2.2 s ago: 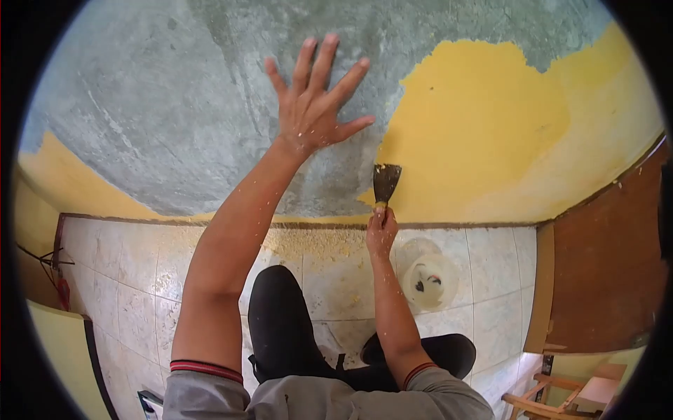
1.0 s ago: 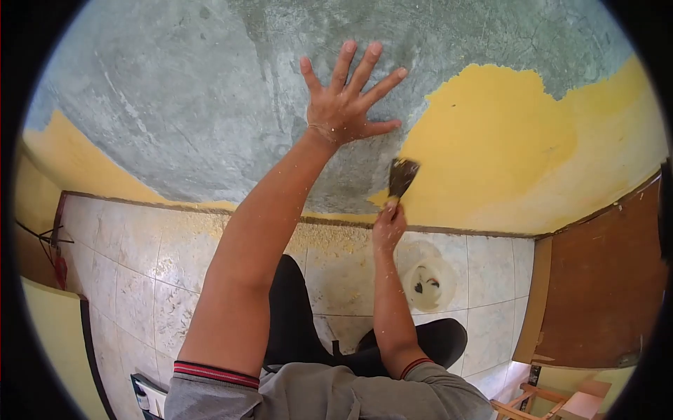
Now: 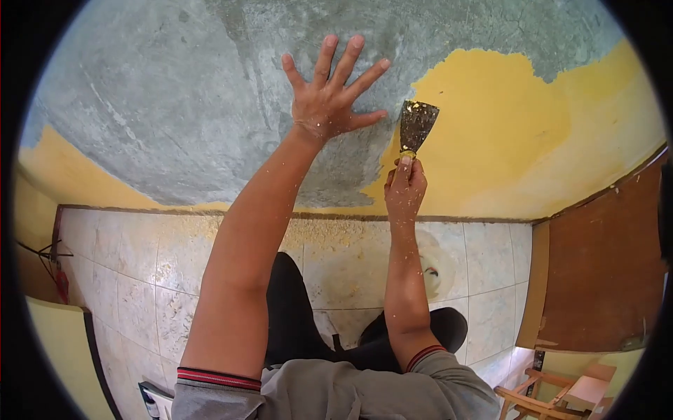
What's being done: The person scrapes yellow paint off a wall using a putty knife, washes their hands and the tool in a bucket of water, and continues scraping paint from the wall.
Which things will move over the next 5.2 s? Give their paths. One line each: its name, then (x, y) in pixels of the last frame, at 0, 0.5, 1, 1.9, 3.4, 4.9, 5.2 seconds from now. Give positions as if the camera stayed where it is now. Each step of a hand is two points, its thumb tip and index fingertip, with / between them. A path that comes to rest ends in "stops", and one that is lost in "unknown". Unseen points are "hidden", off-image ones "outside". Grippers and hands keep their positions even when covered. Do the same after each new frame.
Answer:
putty knife with yellow handle: (413, 135) (437, 91) (435, 114) (434, 99) (446, 97) (469, 46) (395, 160)
right hand: (401, 161)/(393, 172) (428, 118)/(414, 137) (430, 144)/(449, 126) (428, 134)/(433, 109) (440, 132)/(443, 111) (467, 80)/(466, 59) (387, 183)/(392, 169)

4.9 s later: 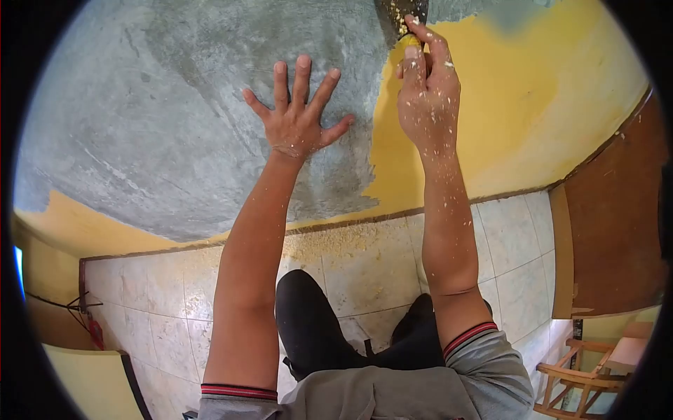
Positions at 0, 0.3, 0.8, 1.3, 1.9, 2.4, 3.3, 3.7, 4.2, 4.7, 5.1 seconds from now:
putty knife with yellow handle: (406, 25) (379, 158) (386, 109) (386, 144) (365, 169) (362, 180) (376, 146) (424, 261) (442, 266) hidden hidden
left hand: (352, 116)/(335, 69) (354, 116)/(336, 67) (353, 116)/(335, 69) (353, 117)/(337, 69) (353, 116)/(336, 69) (353, 119)/(334, 71) (341, 112)/(332, 76) (345, 160)/(321, 133) (365, 213)/(343, 182) (364, 250)/(340, 235) (381, 229)/(370, 205)
right hand: (413, 60)/(408, 39) (376, 183)/(379, 167) (386, 146)/(388, 122) (384, 170)/(387, 149) (367, 194)/(367, 177) (365, 207)/(366, 193) (379, 176)/(379, 157) (435, 271)/(428, 263) (448, 274)/(450, 271) (432, 266)/(433, 260) (437, 267)/(436, 264)

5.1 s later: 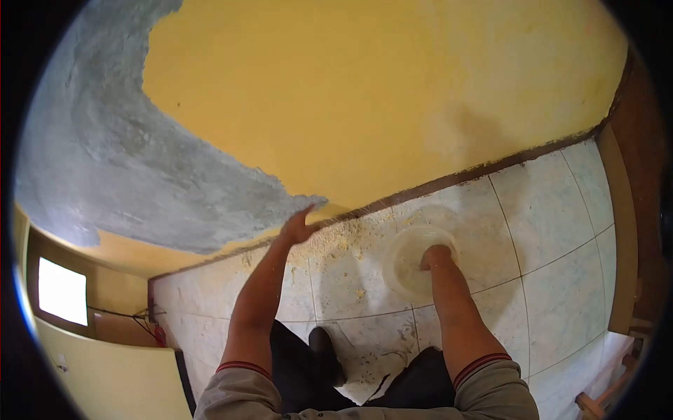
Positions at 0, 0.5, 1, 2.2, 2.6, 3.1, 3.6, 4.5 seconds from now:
putty knife with yellow handle: hidden hidden (439, 279) (315, 209) (317, 209) (316, 205) (305, 201) (316, 205)
left hand: (321, 228)/(312, 203) (280, 214)/(280, 217) (285, 212)/(310, 216) (212, 202)/(243, 195) (215, 203)/(241, 202) (212, 198)/(238, 214) stops
right hand: (425, 268)/(430, 263) (428, 273)/(432, 266) (451, 283)/(457, 278) (313, 220)/(315, 227) (315, 223)/(318, 232) (314, 216)/(316, 225) (302, 214)/(308, 220) (313, 216)/(317, 225)

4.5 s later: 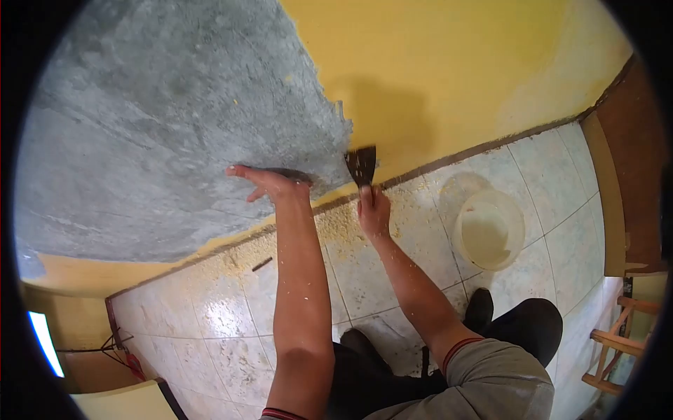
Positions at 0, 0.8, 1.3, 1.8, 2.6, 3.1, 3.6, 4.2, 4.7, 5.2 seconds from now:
putty knife with yellow handle: (363, 172) (366, 165) (374, 180) (368, 164) (378, 177) (380, 175) (375, 165) (371, 153) (381, 174) (373, 149)
right hand: (363, 187)/(361, 199) (365, 181)/(362, 194) (371, 190)/(369, 202) (366, 181)/(366, 194) (378, 190)/(377, 200) (378, 185)/(379, 197) (374, 183)/(375, 195) (370, 177)/(366, 186) (376, 183)/(378, 191) (372, 169)/(371, 171)

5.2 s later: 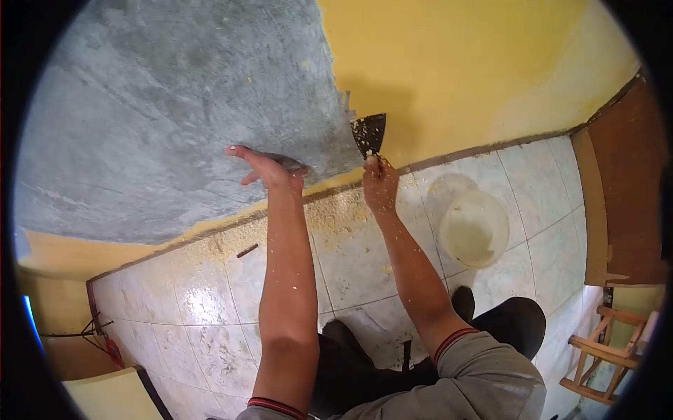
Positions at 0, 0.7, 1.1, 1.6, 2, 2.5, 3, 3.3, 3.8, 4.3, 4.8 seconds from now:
putty knife with yellow handle: (370, 142) (371, 136) (369, 116) (368, 137) (371, 128) (358, 80) (366, 132) (366, 125) (359, 65) (369, 106) (368, 180)
left hand: (229, 153)/(247, 184) (225, 152)/(247, 184) (225, 154)/(248, 186) (233, 147)/(250, 187) (232, 144)/(248, 184) (240, 139)/(251, 183) unknown
right hand: (368, 161)/(366, 163) (369, 163)/(370, 170) (367, 145)/(367, 160) (367, 149)/(364, 168) (371, 144)/(367, 164) (356, 102)/(355, 124) (371, 142)/(368, 160) (367, 141)/(364, 163) (358, 89)/(355, 116) (369, 121)/(368, 146) (370, 200)/(372, 208)

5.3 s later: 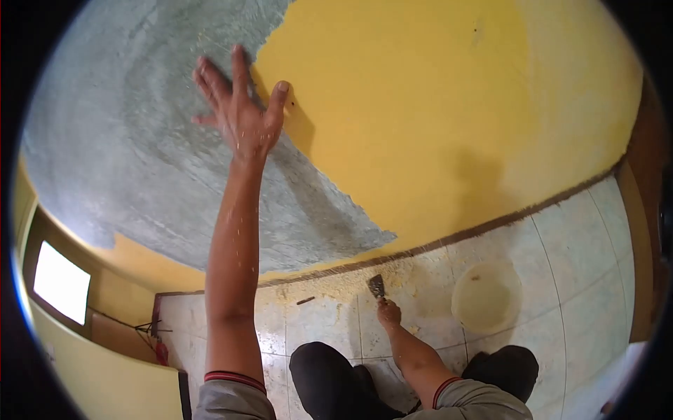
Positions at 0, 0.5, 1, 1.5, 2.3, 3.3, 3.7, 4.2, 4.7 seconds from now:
putty knife with yellow handle: (379, 291) (391, 313) (388, 308) (406, 261) (399, 247) (399, 244) (390, 235) (393, 245) (387, 237)
left hand: (291, 85)/(237, 50) (468, 149)/(480, 105) (376, 191)/(365, 156) (340, 202)/(281, 217) (348, 208)/(284, 223) stops
right hand: (379, 297)/(382, 304) (385, 314)/(390, 318) (386, 319)/(392, 323) (403, 270)/(400, 277) (398, 253)/(396, 262) (397, 250)/(396, 257) (389, 249)/(391, 254) (390, 256)/(392, 264) (384, 252)/(389, 258)

